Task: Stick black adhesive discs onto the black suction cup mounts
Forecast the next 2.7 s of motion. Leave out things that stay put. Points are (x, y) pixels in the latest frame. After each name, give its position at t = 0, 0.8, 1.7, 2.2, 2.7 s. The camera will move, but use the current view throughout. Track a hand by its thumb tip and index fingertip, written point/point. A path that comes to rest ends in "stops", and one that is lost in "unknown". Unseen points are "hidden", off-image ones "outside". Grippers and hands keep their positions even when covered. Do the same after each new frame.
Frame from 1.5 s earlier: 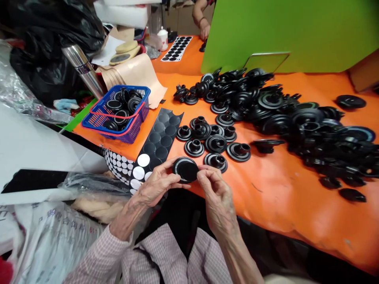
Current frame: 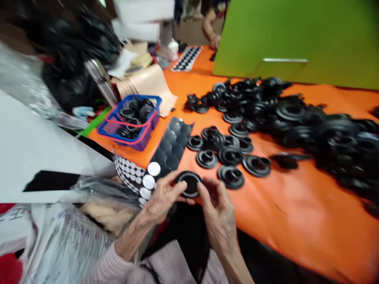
black adhesive disc: hidden (170, 174) (192, 166) (201, 192) (267, 206)
left hand: (191, 183)/(192, 173) (155, 172)/(148, 164) (162, 170)/(161, 164) (203, 182)/(199, 187) (242, 175)/(236, 168)
right hand: (200, 184)/(203, 183) (168, 176)/(167, 169) (197, 169)/(191, 169) (211, 199)/(208, 193) (282, 216)/(272, 208)

